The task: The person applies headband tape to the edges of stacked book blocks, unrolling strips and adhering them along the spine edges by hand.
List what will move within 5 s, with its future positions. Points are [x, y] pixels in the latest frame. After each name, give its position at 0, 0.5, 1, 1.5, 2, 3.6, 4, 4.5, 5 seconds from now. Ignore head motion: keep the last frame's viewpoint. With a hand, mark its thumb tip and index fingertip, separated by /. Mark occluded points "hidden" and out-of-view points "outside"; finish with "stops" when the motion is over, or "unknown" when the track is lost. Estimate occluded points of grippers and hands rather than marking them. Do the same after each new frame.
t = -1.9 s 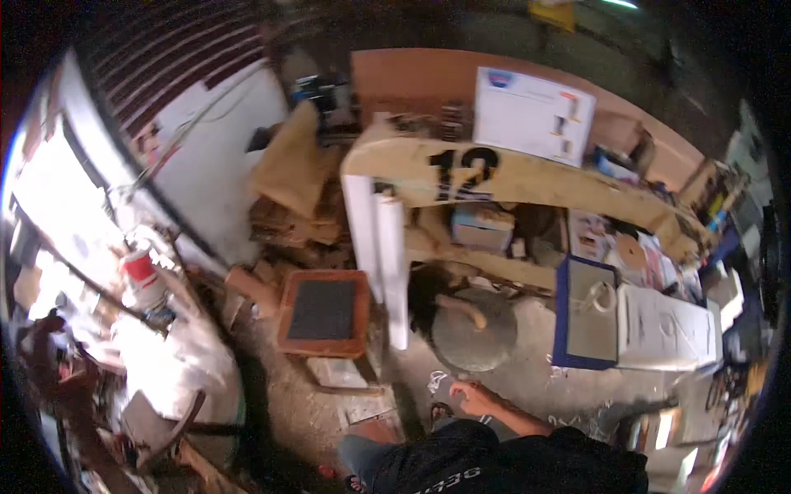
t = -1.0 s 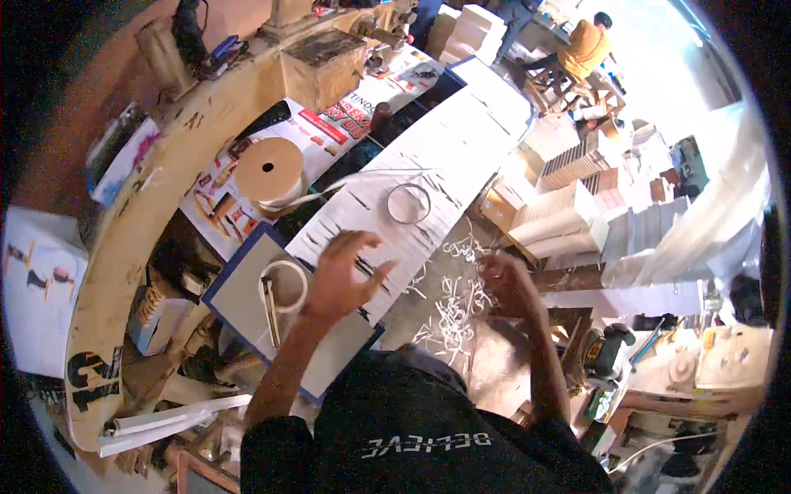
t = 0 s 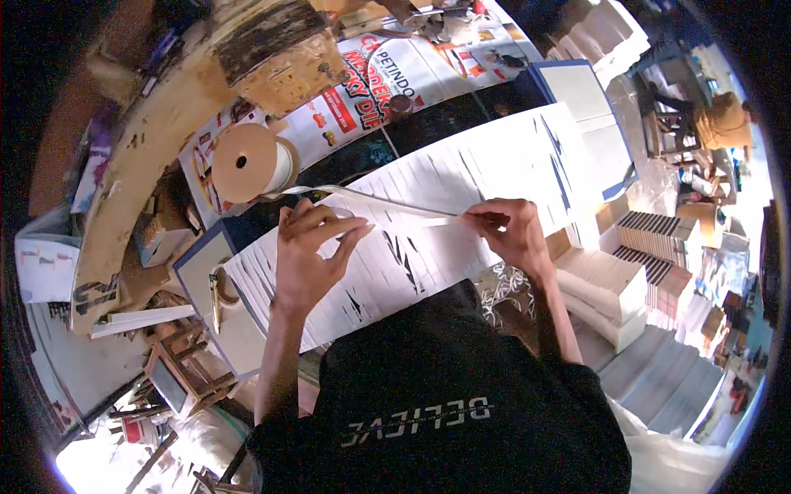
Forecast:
thin white tape roll: [324, 225] hidden hidden hidden [359, 195] [372, 175] [373, 172] [373, 177] [377, 171]
white headband tape strip: [395, 206] [442, 201] [439, 201] [441, 201] [436, 202] [445, 202] [444, 202] [434, 199] [419, 192]
left hand: [362, 234]/[360, 224] [401, 199]/[387, 195] [397, 200]/[390, 193] [403, 200]/[394, 195] [410, 209]/[408, 207] [404, 201]/[412, 194] [405, 201]/[408, 193] [400, 205]/[410, 196] [395, 207]/[406, 186]
right hand: [473, 220]/[469, 212] [485, 227]/[482, 216] [482, 229]/[481, 217] [481, 228]/[483, 219] [470, 222]/[471, 211] [475, 224]/[480, 218] [475, 225]/[482, 219] [451, 215]/[450, 202] [431, 206]/[433, 197]

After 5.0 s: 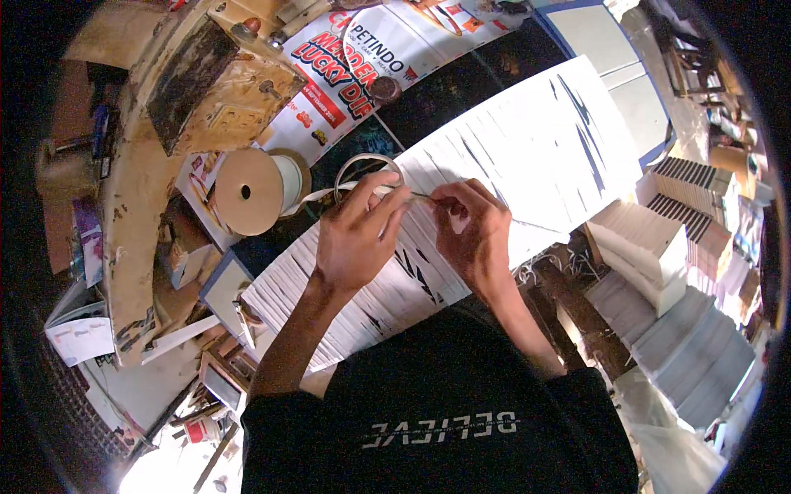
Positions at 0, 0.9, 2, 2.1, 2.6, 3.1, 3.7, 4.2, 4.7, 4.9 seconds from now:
thin white tape roll: [368, 182] [340, 272] [250, 305] stops
white headband tape strip: [423, 195] [419, 193] [419, 193] [419, 193] [440, 199] [419, 275] [385, 273] [378, 249] [409, 223] [407, 219]
yellow utility knife: [243, 324] [243, 324] [243, 317] [272, 313] [465, 276] [457, 296] [371, 202] [397, 270] [411, 307] [410, 302]
left hand: [399, 214]/[406, 190] [361, 289]/[356, 276] [249, 326]/[241, 325] [269, 330]/[259, 327] [397, 190]/[394, 176] [368, 290]/[388, 287] [362, 342]/[383, 292] [359, 320]/[372, 258] [380, 297]/[397, 247] [379, 295]/[396, 246]
right hand: [441, 205]/[441, 195] [479, 212]/[473, 186] [382, 346]/[367, 326] [332, 348]/[300, 327] [471, 306]/[471, 300] [460, 321]/[455, 319] [402, 201]/[396, 191] [478, 350]/[473, 318] [440, 323]/[421, 292] [436, 318]/[421, 292]

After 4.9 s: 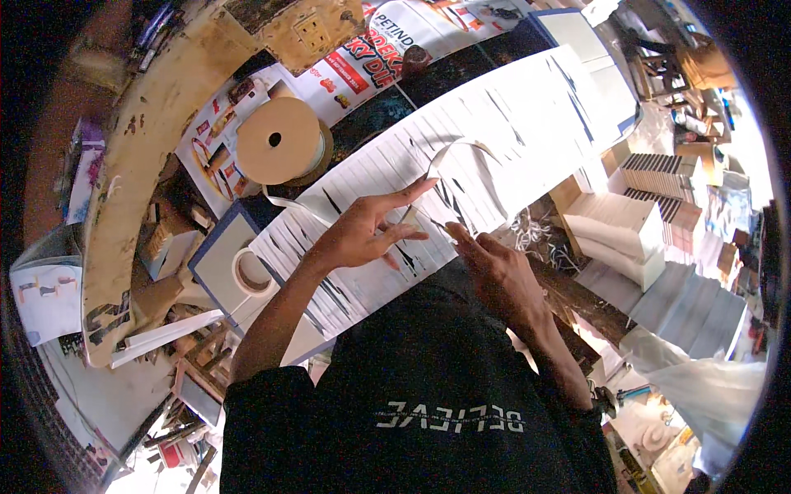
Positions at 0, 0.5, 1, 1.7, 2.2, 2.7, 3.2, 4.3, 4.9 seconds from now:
white headband tape strip: [442, 153] [451, 159] [447, 173] [451, 166] [441, 124] [418, 158] [436, 222] [425, 164] [389, 204]
yellow utility knife: [447, 232] [445, 234] [446, 237] [416, 216] [496, 156] [442, 134] outside outside outside
left hand: [415, 227]/[432, 179] [417, 233]/[437, 183] [422, 219]/[436, 202] [405, 199]/[418, 163] [383, 134]/[392, 98] [382, 182]/[389, 185] [315, 251]/[312, 244] [344, 241]/[341, 240] [337, 260]/[332, 254]
right hand: [468, 256]/[454, 227] [474, 265]/[454, 231] [464, 281]/[449, 230] [431, 262]/[422, 215] [474, 175]/[481, 161] [454, 153]/[438, 133] outside unknown

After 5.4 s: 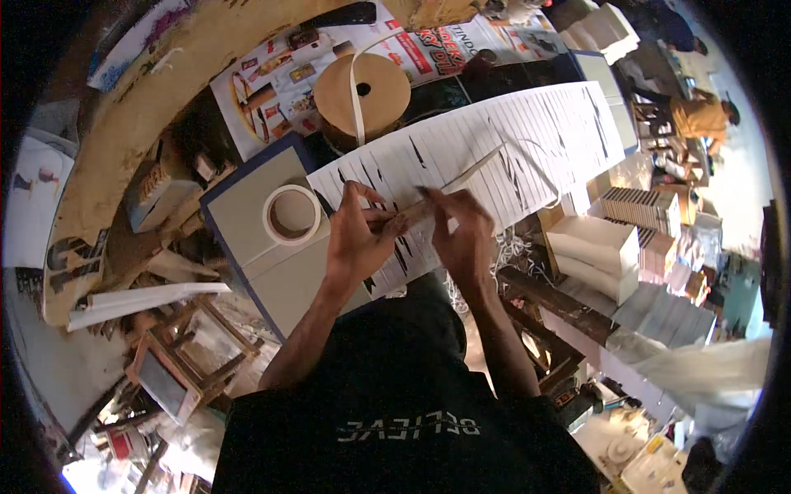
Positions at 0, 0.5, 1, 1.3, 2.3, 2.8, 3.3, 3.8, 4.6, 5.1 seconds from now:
white headband tape strip: [476, 167] [481, 164] [479, 163] [412, 212] [423, 206] [396, 213] [424, 195] [450, 180] [451, 189] [393, 245]
small metal blade: [423, 191] [440, 178] [435, 182] [440, 183] [386, 215] [412, 203] [411, 208] [405, 198] [370, 212] [416, 193]
left hand: [397, 218]/[376, 200] [400, 218]/[374, 196] [414, 218]/[401, 223] [328, 280]/[316, 288] [341, 265]/[327, 272] [235, 319]/[229, 302] [363, 225]/[357, 207] [327, 275]/[309, 281] [354, 253]/[351, 257] [213, 331]/[219, 324]
right hand: [435, 209]/[424, 191] [455, 202]/[448, 178] [451, 207]/[444, 181] [455, 209]/[444, 178] [401, 237]/[389, 213] [427, 225]/[421, 200] [423, 222]/[415, 203] [411, 227]/[408, 199] [395, 227]/[381, 208] [430, 218]/[424, 192]

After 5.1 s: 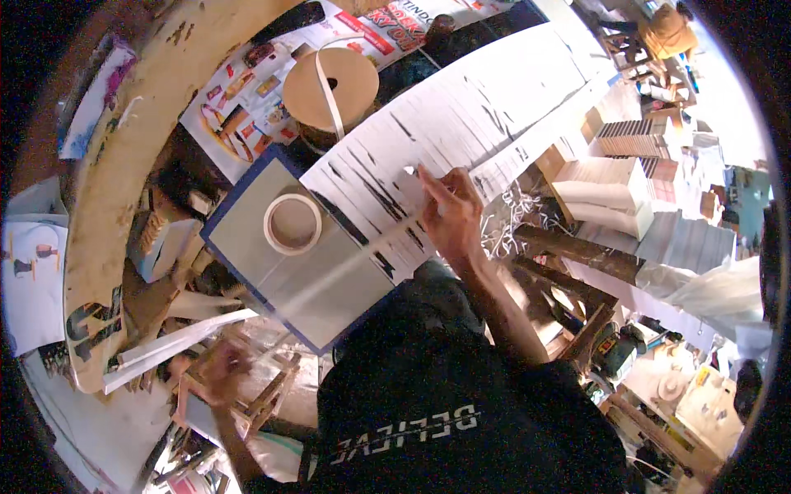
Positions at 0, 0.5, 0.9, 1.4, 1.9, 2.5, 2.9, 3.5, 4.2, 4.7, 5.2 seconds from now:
white headband tape strip: [402, 227] [379, 246] [448, 133] [448, 128] [395, 198] [395, 203] [358, 160] [245, 200] [409, 143] [441, 137] [423, 172]
small metal blade: [412, 170] [453, 190] [498, 63] [413, 184] [416, 150] [410, 153] [432, 146] [336, 148] [498, 78] [404, 157] [448, 141]
left hand: [246, 356]/[251, 348] [272, 345]/[268, 322] [370, 263]/[368, 281] [376, 269]/[378, 292] [302, 355]/[289, 335] [358, 281]/[351, 291] [246, 395]/[244, 392] [264, 390]/[264, 382] [356, 252]/[351, 256] [358, 280]/[349, 293] [292, 343]/[291, 340]
right hand: [432, 192]/[419, 167] [469, 190]/[466, 182] [520, 69]/[504, 64] [429, 202]/[409, 182] [441, 169]/[419, 147] [435, 169]/[412, 149] [454, 146]/[440, 136] [348, 150]/[347, 143] [518, 91]/[507, 81] [426, 180]/[402, 154] [466, 156]/[448, 134]

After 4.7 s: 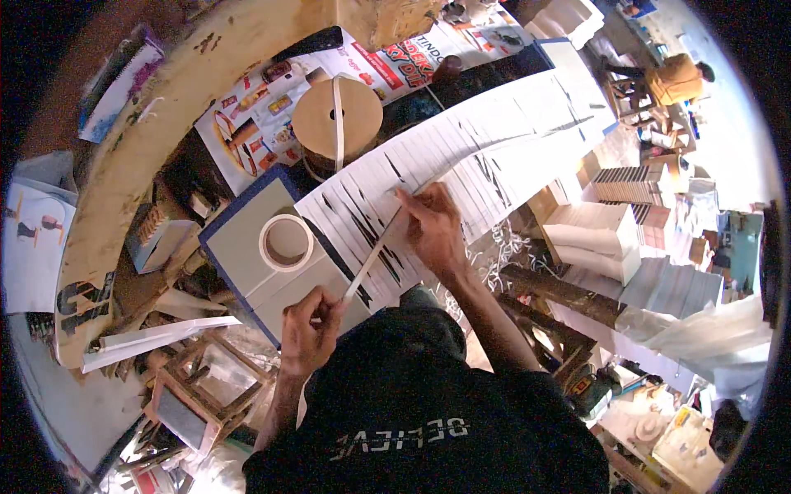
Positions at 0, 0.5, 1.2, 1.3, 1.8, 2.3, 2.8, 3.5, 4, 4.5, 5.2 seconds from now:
white headband tape strip: [433, 177] [413, 208] [419, 206] [418, 211] [390, 236] [417, 204] [405, 237] [272, 340] [261, 317] [276, 270] [274, 276]
small metal blade: [397, 191] [439, 180] [431, 179] [433, 179] [437, 177] [429, 180] [432, 180] [423, 134] hidden hidden hidden
left hand: [341, 302]/[331, 313] [272, 353]/[271, 349] [384, 261]/[376, 274] [379, 277]/[373, 287] [278, 371]/[272, 369] [404, 237]/[386, 224] [370, 287]/[363, 295] [227, 395]/[226, 395] [236, 366]/[249, 370] [341, 249]/[327, 250] [309, 292]/[316, 286]
right hand: [415, 215]/[395, 188] [455, 195]/[440, 173] [447, 196]/[436, 175] [449, 196]/[437, 175] [454, 194]/[440, 174] [441, 196]/[433, 178] [446, 197]/[436, 175] [449, 134]/[433, 119] [357, 121]/[344, 113] [322, 200]/[316, 195] [324, 189]/[316, 192]

